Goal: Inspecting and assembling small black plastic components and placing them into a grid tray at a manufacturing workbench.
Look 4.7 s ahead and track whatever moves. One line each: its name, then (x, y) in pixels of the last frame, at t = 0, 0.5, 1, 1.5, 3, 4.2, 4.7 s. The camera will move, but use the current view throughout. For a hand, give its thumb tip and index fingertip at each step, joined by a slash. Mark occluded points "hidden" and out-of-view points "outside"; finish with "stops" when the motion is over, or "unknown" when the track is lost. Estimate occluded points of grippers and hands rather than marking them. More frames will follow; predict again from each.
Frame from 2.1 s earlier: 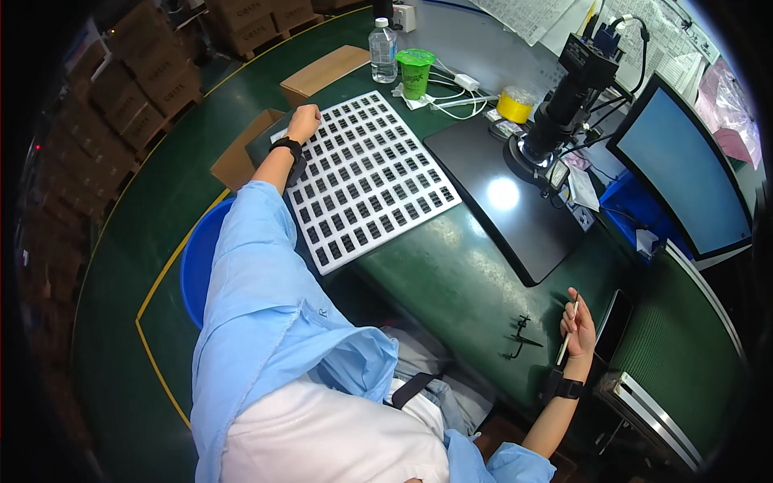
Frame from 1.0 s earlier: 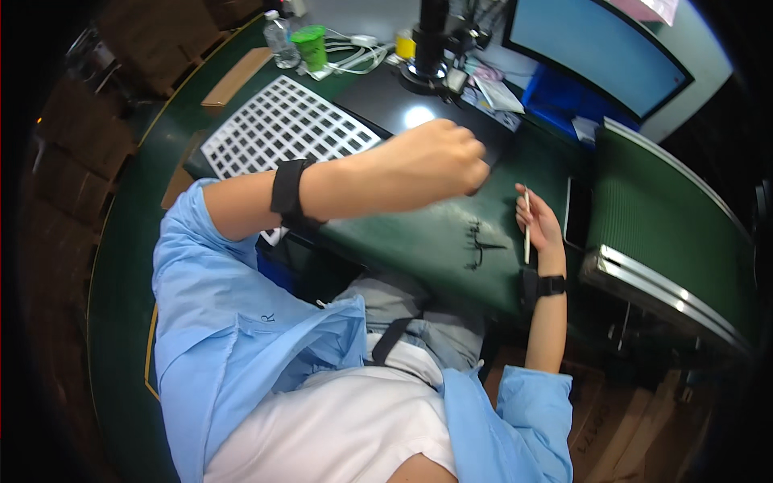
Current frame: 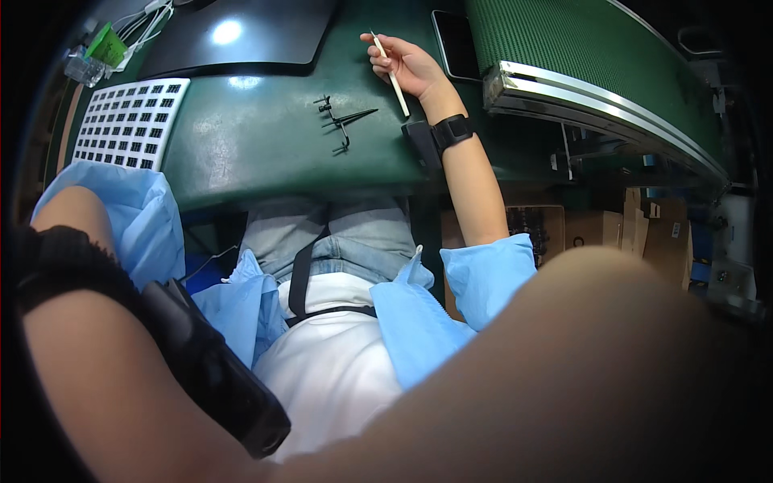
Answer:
left hand: (502, 332)/(517, 298) (501, 360)/(529, 325) (417, 417)/(466, 388) (353, 110)/(404, 102) (381, 215)/(442, 216) unknown

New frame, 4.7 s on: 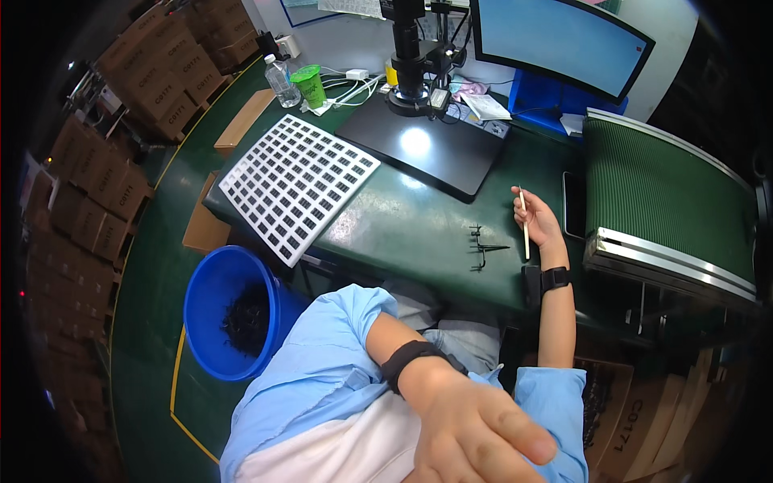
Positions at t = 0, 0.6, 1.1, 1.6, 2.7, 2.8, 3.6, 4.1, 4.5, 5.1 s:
white utility knife: (525, 223) (521, 228) (515, 230) (507, 231) stops
left hand: outside (503, 238)/(516, 223) (492, 234)/(497, 230) (498, 281)/(514, 272) (465, 342)/(483, 261) (429, 315)/(421, 243) (276, 286)/(267, 253) (515, 337)/(550, 309) (480, 270)/(476, 270) (479, 230)/(472, 230)
right hand: (525, 191)/(513, 189) (509, 205)/(505, 199) (488, 210)/(476, 195) (358, 411)/(270, 349) (285, 353)/(290, 342) (289, 358)/(293, 347) (367, 335)/(371, 328) (408, 308)/(412, 303) (505, 242)/(513, 241) (475, 256)/(481, 246)

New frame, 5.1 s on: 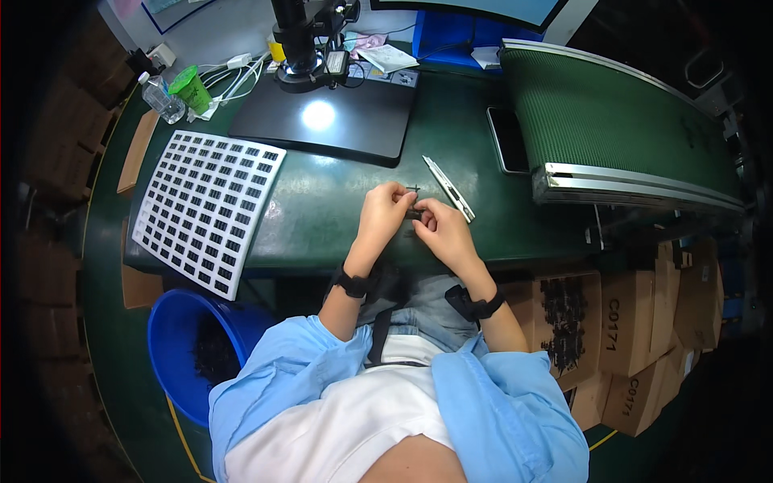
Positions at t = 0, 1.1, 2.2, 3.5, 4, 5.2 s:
white utility knife: (449, 190) (449, 190) (435, 193) (427, 188) (444, 187) (457, 217)
left hand: (413, 193)/(405, 195) (352, 166)/(350, 162) (409, 169)/(406, 164) (414, 177)/(411, 173) (404, 170)/(401, 166) (306, 114)/(304, 116)
right hand: (417, 223)/(421, 210) (249, 240)/(237, 220) (429, 179)/(420, 167) (424, 190)/(417, 164) (441, 189)/(435, 166) (452, 204)/(447, 191)

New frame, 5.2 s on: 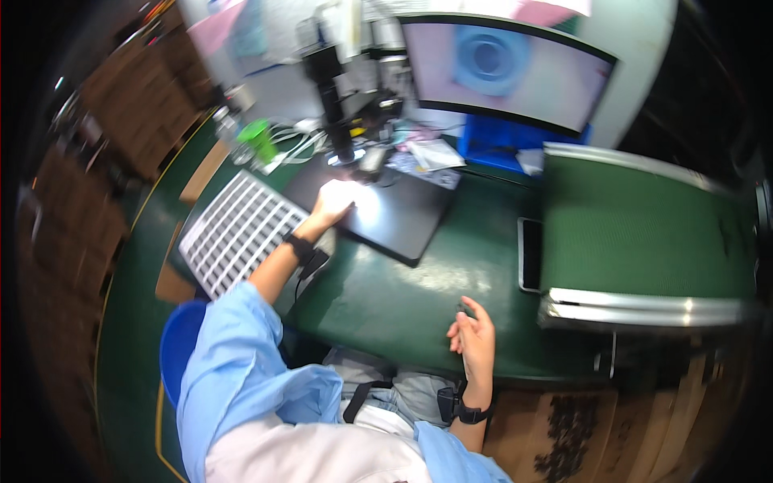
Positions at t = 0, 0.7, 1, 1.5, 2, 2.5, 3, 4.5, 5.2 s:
white utility knife: (463, 326) (473, 347) (473, 348) (467, 329) (735, 247) (703, 206) (493, 295) (444, 302) (450, 301)
black plastic sprue: hidden hidden hidden (727, 237) (728, 245) (680, 251) (501, 264) (417, 318) (425, 318)
small black plastic component: hidden hidden hidden hidden hidden hidden (467, 284) (442, 283) (444, 286)
left hand: (356, 195)/(354, 196) (208, 213)/(208, 211) (215, 214)/(214, 212) (205, 212)/(205, 211) (261, 216)/(256, 218) (425, 296)/(426, 287) (461, 297)/(462, 296) (437, 290)/(434, 282) (438, 290)/(436, 285)
right hand: (461, 313)/(462, 299) (470, 315)/(474, 300) (470, 316)/(475, 303) (464, 321)/(466, 307) (733, 254)/(735, 251) (699, 209)/(703, 211) (479, 284)/(483, 299) (442, 302)/(447, 277) (450, 303)/(451, 279)

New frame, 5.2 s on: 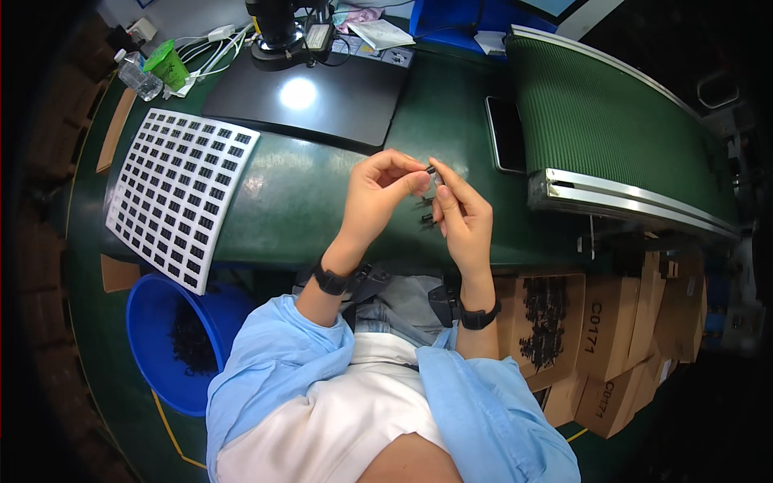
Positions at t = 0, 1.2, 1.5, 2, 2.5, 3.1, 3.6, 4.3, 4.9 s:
white utility knife: (438, 187) (449, 208) (457, 206) (459, 205) (461, 206) (446, 213) (416, 188) (424, 194) (386, 193)
black plastic sprue: (428, 211) (429, 205) (429, 205) (428, 204) (430, 204) (435, 199) (404, 164) (413, 197) (417, 190)
left hand: (424, 175)/(420, 170) (291, 84)/(287, 88) (257, 89)/(256, 87) (119, 182)/(116, 181) (121, 186)/(122, 183) (115, 181)/(112, 172) (390, 188)/(387, 169) (360, 171)/(365, 166) (361, 178)/(370, 173)
right hand: (439, 189)/(434, 161) (447, 203)/(444, 195) (455, 200)/(451, 194) (457, 201)/(453, 196) (459, 203)/(457, 198) (429, 212)/(447, 204) (403, 184)/(403, 187) (420, 196)/(423, 192) (383, 199)/(380, 166)

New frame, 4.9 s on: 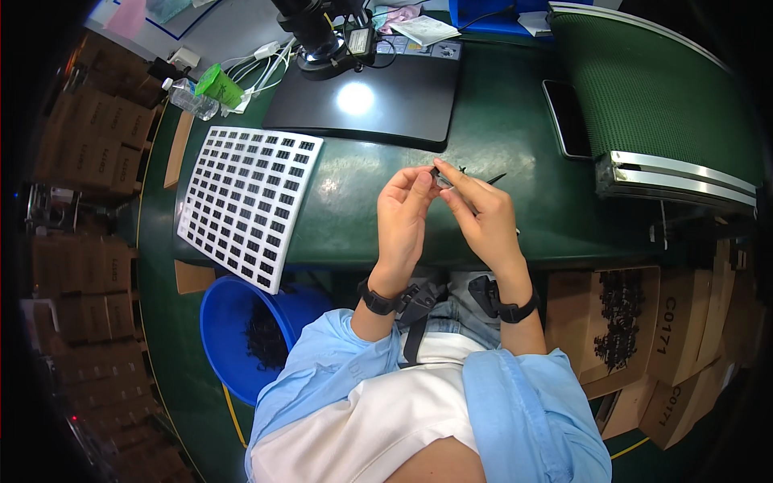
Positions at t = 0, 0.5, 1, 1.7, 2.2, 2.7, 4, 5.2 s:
white utility knife: (449, 188) (448, 189) (486, 184) (493, 203) (493, 202) (494, 201) (506, 196) (469, 199)
black plastic sprue: (476, 184) (477, 183) (476, 183) (479, 192) (476, 193) (477, 191) (482, 191) (438, 176)
small black plastic component: (434, 171) (438, 176) (414, 135) hidden hidden hidden hidden hidden
left hand: (423, 175)/(432, 170) (428, 177)/(437, 174) (413, 135)/(410, 132) (360, 91)/(351, 94) (349, 86)/(347, 93) (350, 89)/(347, 95) (186, 195)/(183, 193) (282, 158)/(275, 151)
right hand: (447, 195)/(440, 161) (450, 196)/(442, 164) (484, 188)/(479, 160) (492, 198)/(495, 174) (489, 200)/(492, 177) (490, 200)/(493, 176) (505, 195)/(503, 181) (453, 195)/(463, 197)

